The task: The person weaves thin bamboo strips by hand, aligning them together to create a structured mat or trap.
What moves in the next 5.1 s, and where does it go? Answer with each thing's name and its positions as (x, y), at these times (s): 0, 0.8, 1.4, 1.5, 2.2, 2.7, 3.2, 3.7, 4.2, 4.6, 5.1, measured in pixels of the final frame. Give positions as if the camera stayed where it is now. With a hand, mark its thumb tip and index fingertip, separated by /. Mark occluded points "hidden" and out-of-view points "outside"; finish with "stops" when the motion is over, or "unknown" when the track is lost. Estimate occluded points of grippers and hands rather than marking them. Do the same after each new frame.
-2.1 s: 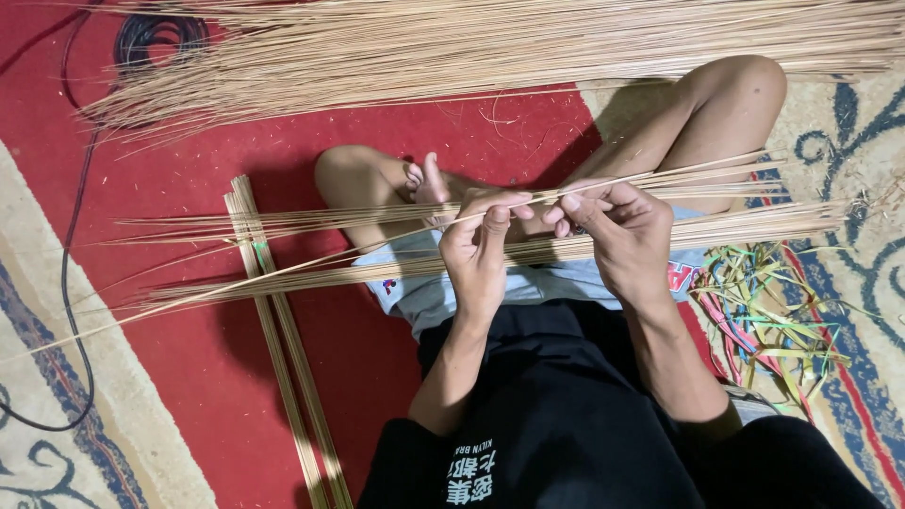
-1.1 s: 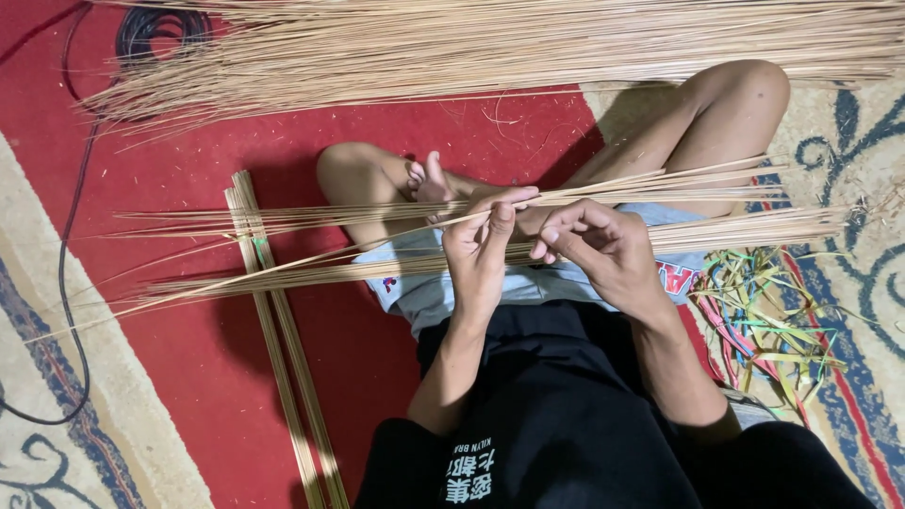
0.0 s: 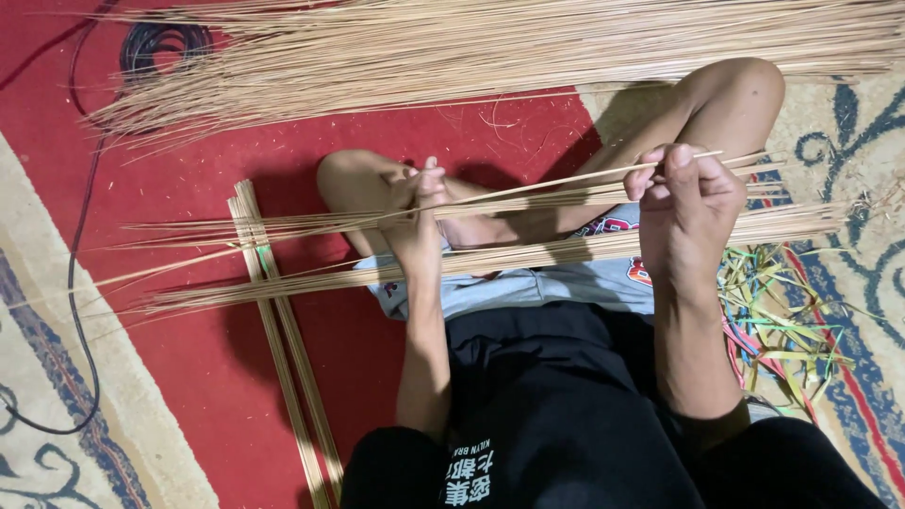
thin bamboo strip: (389, 216) (371, 258) (363, 240) (353, 239) (323, 241) (302, 232) (303, 231) (314, 227) (309, 231) (313, 196) (311, 235)
left hand: (434, 179)/(438, 176) (489, 205)/(519, 195) (447, 187)/(488, 177) (438, 190)/(474, 172) (486, 197)/(510, 198) (469, 198)/(497, 201) (547, 209)/(547, 196) (484, 212)/(490, 207) (534, 206)/(546, 200) (445, 187)/(467, 195) (511, 198)/(535, 192)
right hand: (686, 151)/(658, 158) (623, 153)/(601, 174) (549, 212)/(546, 227) (561, 212)/(558, 227) (586, 185)/(570, 183) (575, 205)/(564, 199) (592, 191)/(576, 192) (619, 182)/(600, 181) (618, 186)/(599, 188) (632, 179)/(613, 177) (629, 184)/(610, 190)

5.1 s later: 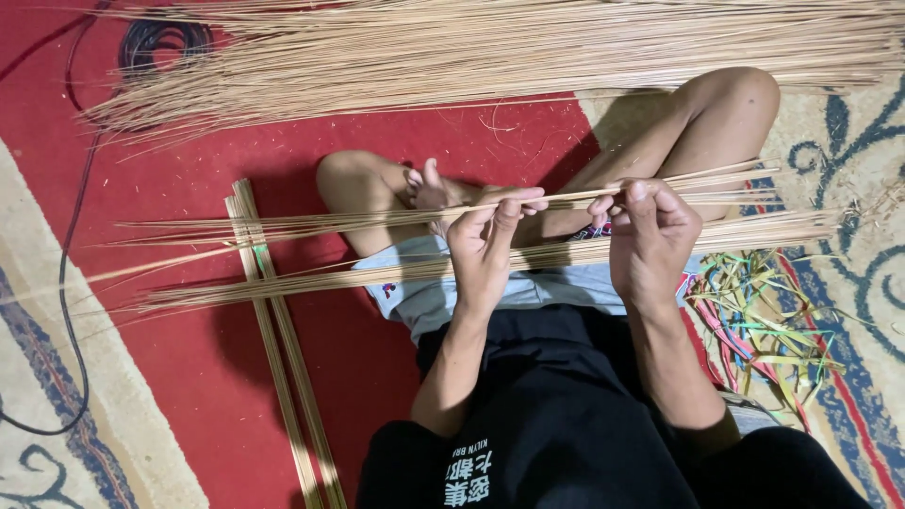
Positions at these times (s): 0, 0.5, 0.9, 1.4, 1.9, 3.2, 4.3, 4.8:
thin bamboo strip: (318, 230) (327, 219) (308, 225) (295, 230) (351, 206) (434, 206) hidden hidden
left hand: (520, 197)/(543, 191) (528, 204)/(547, 213) (549, 199)/(568, 200) (542, 201)/(562, 197) (440, 193)/(479, 186) (391, 206)/(383, 219) (536, 209)/(524, 202) (550, 208)/(534, 200)
right hand: (637, 186)/(617, 191) (651, 180)/(637, 193) (584, 202)/(579, 201) (602, 192)/(588, 187) (664, 164)/(652, 166) (704, 165)/(735, 168) (615, 195)/(620, 179) (889, 115)/(766, 106)

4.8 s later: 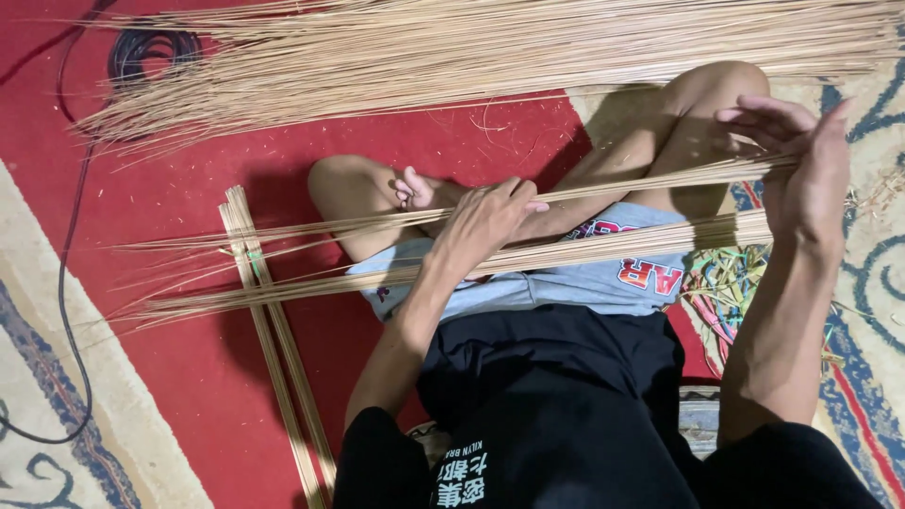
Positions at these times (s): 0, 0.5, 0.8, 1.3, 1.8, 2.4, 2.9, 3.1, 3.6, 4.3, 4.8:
thin bamboo strip: hidden hidden hidden hidden hidden hidden (519, 42) (502, 40) (545, 63) (588, 169) (585, 176)
small loose bundle of bamboo strips: (467, 211) (446, 220) (459, 214) (462, 204) (468, 267) stops
left hand: (537, 211)/(522, 204) (553, 214)/(536, 206) (547, 213)/(532, 201) (524, 195)/(503, 194) (503, 150)/(493, 123) (468, 118)/(471, 117) (331, 49)/(358, 31) (318, 51)/(349, 47) (328, 91)/(351, 90) (442, 161)/(487, 175) (449, 187)/(491, 191)
right hand: (861, 111)/(744, 106) (688, 158)/(713, 137) (623, 176)/(641, 181) (623, 146)/(639, 148) (602, 79)/(598, 61) (606, 65)/(602, 60) (638, 48)/(640, 40) (656, 41)/(663, 30) (666, 28)/(668, 31) (678, 139)/(676, 130) (633, 163)/(626, 158)

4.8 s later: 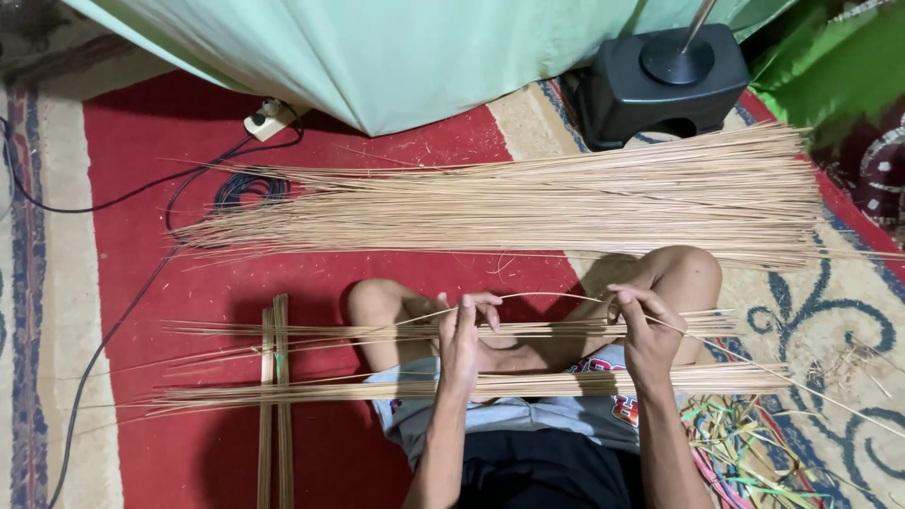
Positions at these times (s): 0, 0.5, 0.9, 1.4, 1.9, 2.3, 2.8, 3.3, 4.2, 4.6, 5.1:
thin bamboo strip: (580, 297) (563, 304) (541, 301) (531, 299) (527, 297) (530, 298) (532, 299) (536, 298) (546, 307) (550, 308) (542, 302)
left hand: (467, 293)/(501, 301) (434, 298)/(444, 281) (472, 288)/(505, 294) (461, 294)/(494, 295) (423, 300)/(464, 292) (457, 305)/(492, 297) (472, 304)/(505, 295) (482, 303)/(513, 297) (485, 304)/(517, 301) (490, 303)/(522, 302) (476, 304)/(508, 303)
right hand: (620, 291)/(614, 287) (541, 306)/(541, 301) (567, 299)/(563, 288) (558, 288)/(549, 292) (565, 287)/(556, 289) (548, 300)/(538, 300) (545, 305)/(535, 309) (555, 300)/(530, 288) (551, 305)/(532, 282) (546, 306)/(529, 283) (553, 304)/(536, 288)

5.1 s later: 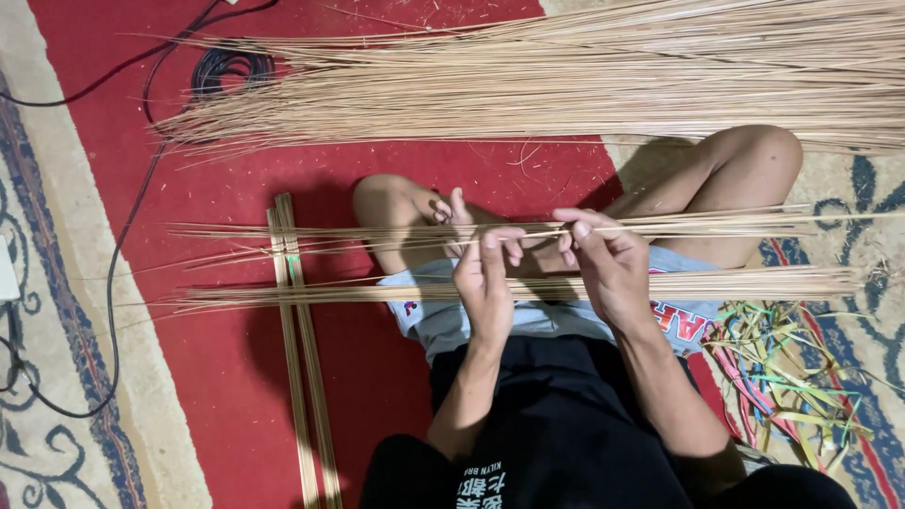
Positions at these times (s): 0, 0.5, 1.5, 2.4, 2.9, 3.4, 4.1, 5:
thin bamboo strip: (566, 232) (555, 240) (546, 243) (545, 236) (531, 244) (517, 243) (509, 243) (510, 251)
left hand: (488, 236)/(526, 233) (491, 235)/(515, 237) (530, 241)/(539, 244) (498, 226)/(524, 225) (493, 239)/(522, 240) (482, 237)/(513, 241) (477, 234)/(502, 243) (505, 242)/(527, 246)
right hand: (578, 233)/(559, 213) (579, 237)/(569, 232) (571, 231)/(561, 231) (587, 227)/(575, 228) (594, 230)/(583, 233) (573, 248)/(565, 247) (573, 246)/(558, 257) (564, 255)/(552, 245)

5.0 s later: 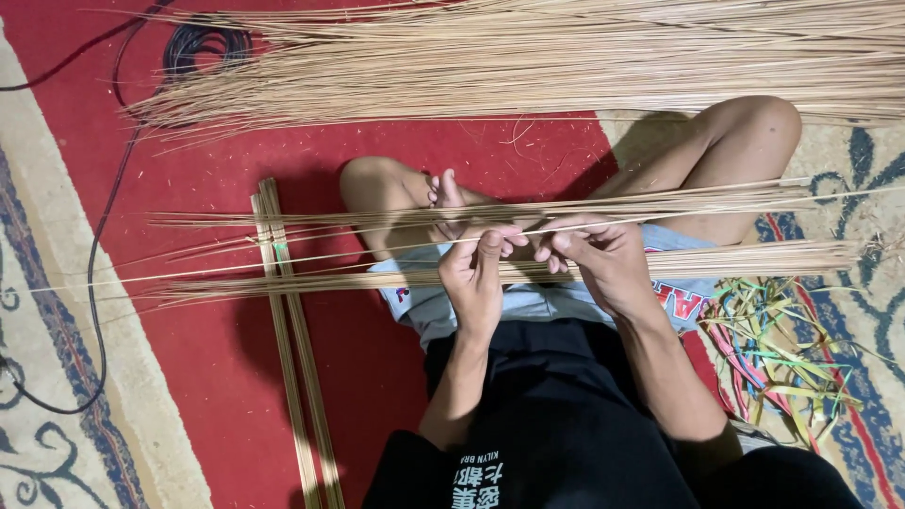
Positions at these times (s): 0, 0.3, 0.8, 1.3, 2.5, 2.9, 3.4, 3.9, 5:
thin bamboo strip: (502, 235) (501, 232) (499, 215) (502, 225) (500, 231) (482, 230) (427, 228) (407, 230) (441, 283)
left hand: (497, 226)/(519, 230) (490, 223)/(514, 227) (435, 218)/(463, 218) (476, 222)/(500, 224) (487, 224)/(511, 229) (483, 221)/(507, 225) (472, 215)/(496, 220) (480, 215)/(508, 220) (547, 241)/(567, 244)
right hand: (558, 237)/(545, 227) (554, 234)/(549, 237) (616, 206)/(608, 214) (580, 210)/(575, 195) (591, 222)/(582, 218) (568, 235)/(560, 223) (584, 227)/(579, 218) (648, 203)/(605, 201) (591, 214)/(578, 233)

